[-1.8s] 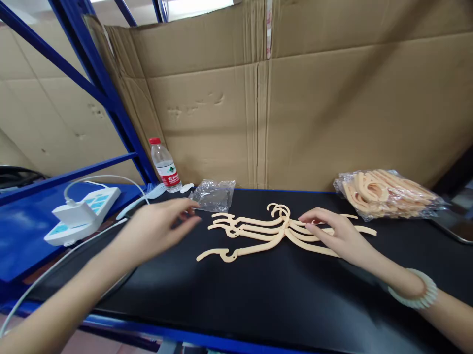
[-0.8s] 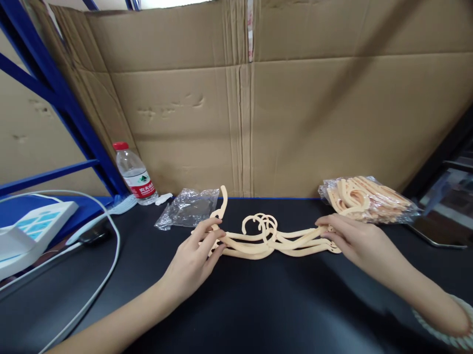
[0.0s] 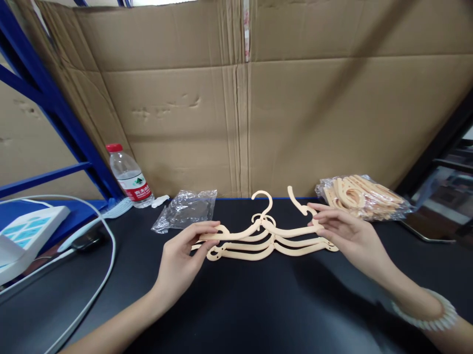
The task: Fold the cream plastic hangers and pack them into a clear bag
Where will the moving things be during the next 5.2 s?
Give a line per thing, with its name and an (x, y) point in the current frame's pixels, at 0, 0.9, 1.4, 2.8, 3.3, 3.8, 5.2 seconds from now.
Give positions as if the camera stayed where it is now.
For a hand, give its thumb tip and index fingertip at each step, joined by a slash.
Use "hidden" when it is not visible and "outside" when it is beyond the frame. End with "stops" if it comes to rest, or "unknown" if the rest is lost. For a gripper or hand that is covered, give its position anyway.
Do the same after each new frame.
cream folding plastic hanger: (264, 223) (266, 275) (266, 286) (263, 312) (260, 296) stops
cream folding plastic hanger: (272, 246) (272, 246) (272, 246) (272, 246) (272, 246) (273, 237) (276, 203)
left hand: (217, 238)/(218, 232) (246, 256)/(244, 238) (252, 262)/(250, 245) outside/(271, 320) (242, 275)/(246, 265) (224, 250)/(227, 247) (229, 261)/(231, 258)
right hand: (317, 229)/(314, 222) (284, 272)/(273, 250) (275, 275)/(278, 260) outside/(272, 322) (296, 264)/(286, 255) (327, 249)/(328, 247) (330, 222)/(322, 221)

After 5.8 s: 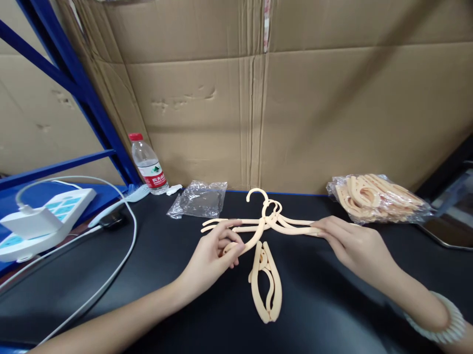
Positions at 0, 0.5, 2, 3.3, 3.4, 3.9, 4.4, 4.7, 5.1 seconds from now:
cream folding plastic hanger: (265, 282) (265, 282) (265, 282) (267, 264) (267, 259) (269, 251) (265, 245) stops
cream folding plastic hanger: (264, 222) (265, 219) (276, 269) (294, 267) (294, 265) (292, 255) stops
cream folding plastic hanger: (275, 221) (275, 221) (275, 221) (275, 221) (275, 221) (275, 221) (277, 216) (277, 217) (281, 203)
left hand: (245, 243)/(243, 223) (239, 233)/(234, 227) (264, 257)/(259, 248) (267, 302)/(281, 286) (267, 295)/(280, 279) (267, 283)/(281, 269) (252, 259)/(259, 256) (243, 245)/(247, 242) (240, 240)/(243, 237)
right hand: (325, 231)/(315, 229) (326, 228)/(309, 225) (294, 274)/(276, 275) (297, 262)/(282, 254) (299, 261)/(283, 252) (296, 256)/(283, 244) (326, 220)/(322, 219) (313, 231)/(311, 231) (317, 222)/(317, 224)

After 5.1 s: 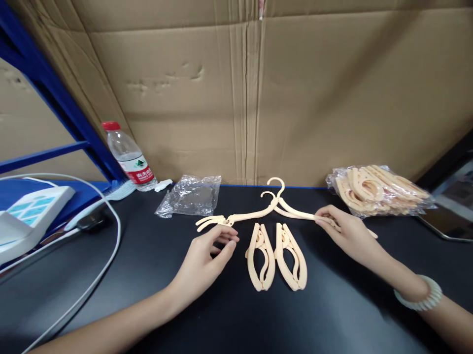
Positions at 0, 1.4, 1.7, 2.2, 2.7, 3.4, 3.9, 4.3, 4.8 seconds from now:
cream folding plastic hanger: (279, 200) (268, 219) (267, 217) (264, 214) (268, 222) (275, 275) (276, 276) (276, 284) (318, 234)
left hand: (234, 242)/(237, 238) (239, 245)/(239, 239) (239, 242)/(238, 238) (238, 239)/(237, 236) (233, 232)/(229, 221) (262, 263)/(255, 256) (267, 274)/(260, 273) (269, 271)/(260, 268) (253, 266)/(259, 258)
right hand: (317, 219)/(317, 221) (332, 219)/(318, 213) (339, 223)/(319, 216) (332, 227)/(308, 219) (321, 225)/(317, 209) (299, 283)/(276, 269) (296, 299)/(274, 279) (295, 319)/(267, 277) (315, 229)/(305, 225)

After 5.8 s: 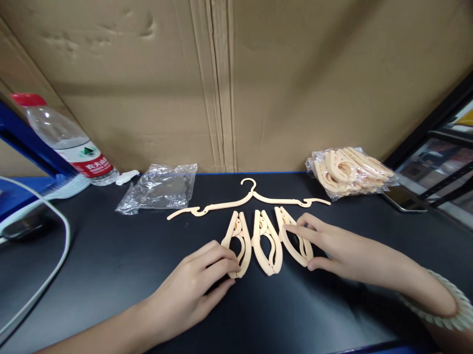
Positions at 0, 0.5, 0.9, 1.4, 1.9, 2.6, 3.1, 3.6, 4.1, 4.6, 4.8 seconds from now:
cream folding plastic hanger: (237, 245) (228, 242) stops
cream folding plastic hanger: (295, 237) (285, 239) stops
cream folding plastic hanger: (252, 194) (252, 194) (252, 196) (260, 173) (246, 192) (242, 197) (245, 206) (247, 217) (240, 214) (253, 264) (259, 261)
left hand: (229, 276)/(244, 278) (221, 273)/(236, 258) (213, 257)/(225, 241) (208, 242)/(215, 228) (198, 231)/(183, 199) (202, 229)/(196, 202) (201, 226)/(203, 211) (198, 224)/(198, 213) (194, 219)/(191, 210) (218, 242)/(213, 226) (219, 241)/(215, 230)
right hand: (306, 261)/(282, 228) (297, 233)/(281, 209) (292, 207)/(283, 200) (299, 196)/(298, 197) (298, 208)/(295, 206) (297, 210)/(289, 202) (306, 204)/(293, 201) (304, 206)/(289, 205) (302, 214)/(286, 212) (283, 238)/(282, 216) (282, 230)/(292, 224)

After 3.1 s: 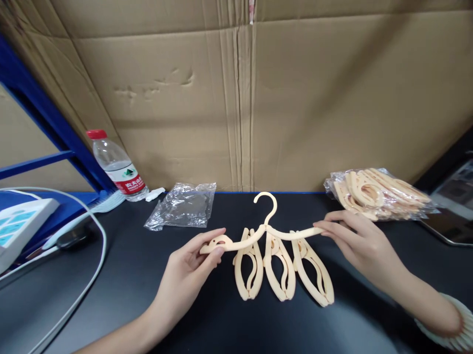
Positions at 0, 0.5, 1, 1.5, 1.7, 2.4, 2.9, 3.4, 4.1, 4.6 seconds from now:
cream folding plastic hanger: (313, 270) (313, 270) (313, 270) (313, 270) (313, 270) (313, 270) (313, 270) (313, 270) (313, 270) (312, 280)
cream folding plastic hanger: (265, 228) (268, 240) (261, 237) (278, 295) (284, 292) (271, 298) (276, 295) (330, 246) (337, 263) (340, 269)
left hand: (225, 247)/(225, 231) (222, 245)/(221, 233) (219, 240)/(215, 230) (243, 266)/(237, 248) (244, 265)/(238, 252) (254, 278)/(248, 271) (257, 283)/(253, 266) (246, 290)/(255, 271) (248, 301)/(265, 289) outside/(289, 304)
right hand: (331, 229)/(317, 226) (330, 232)/(312, 230) (327, 241)/(310, 237) (310, 267)/(307, 243) (308, 259)/(318, 252) (300, 321)/(269, 295) (296, 324)/(267, 290) (329, 235)/(319, 231) (347, 281)/(331, 251) (320, 341)/(297, 276)

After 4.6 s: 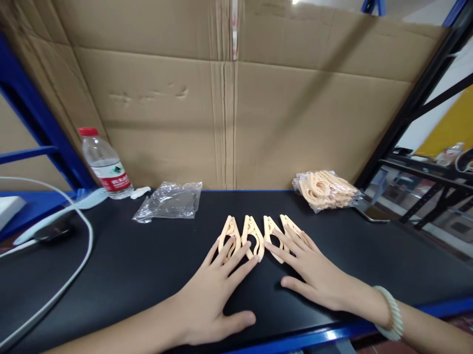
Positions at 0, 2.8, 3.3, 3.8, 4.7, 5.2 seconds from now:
cream folding plastic hanger: (229, 239) (219, 202) stops
cream folding plastic hanger: (253, 239) (237, 201) stops
cream folding plastic hanger: (275, 239) (255, 201) stops
cream folding plastic hanger: (296, 235) (270, 202) stops
empty clear plastic bag: (170, 201) (170, 201) (167, 203) (186, 240) (249, 272) (243, 272)
left hand: (251, 321)/(260, 260) (233, 225)/(239, 215) (208, 226)/(208, 206) (197, 301)/(197, 257) (225, 252)/(227, 231) (223, 248)/(230, 225)

